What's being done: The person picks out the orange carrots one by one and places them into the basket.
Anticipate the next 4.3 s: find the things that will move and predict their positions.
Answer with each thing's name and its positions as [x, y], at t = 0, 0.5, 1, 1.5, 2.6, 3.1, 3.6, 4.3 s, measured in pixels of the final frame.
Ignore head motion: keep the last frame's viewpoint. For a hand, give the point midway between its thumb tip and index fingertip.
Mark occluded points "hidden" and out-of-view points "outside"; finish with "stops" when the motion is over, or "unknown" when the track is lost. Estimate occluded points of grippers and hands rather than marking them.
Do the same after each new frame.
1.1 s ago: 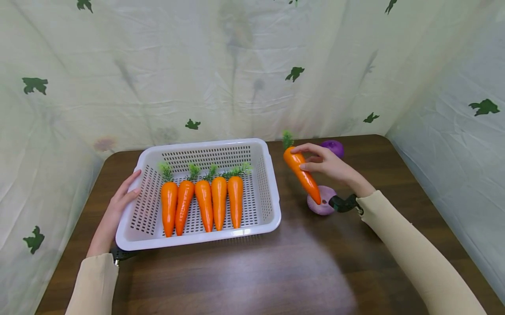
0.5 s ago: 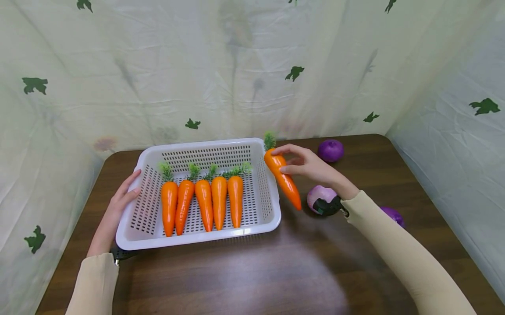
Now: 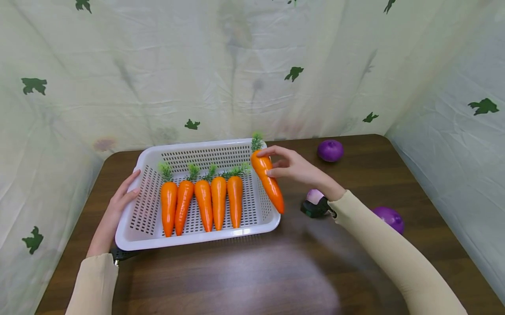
orange carrot with green top: [267, 179] [256, 183] [250, 191] [247, 193] [241, 190] [245, 194] [252, 197] [252, 196]
right hand: [254, 165] [243, 167] [236, 176] [234, 181] [228, 176] [232, 179] [236, 177] [252, 167]

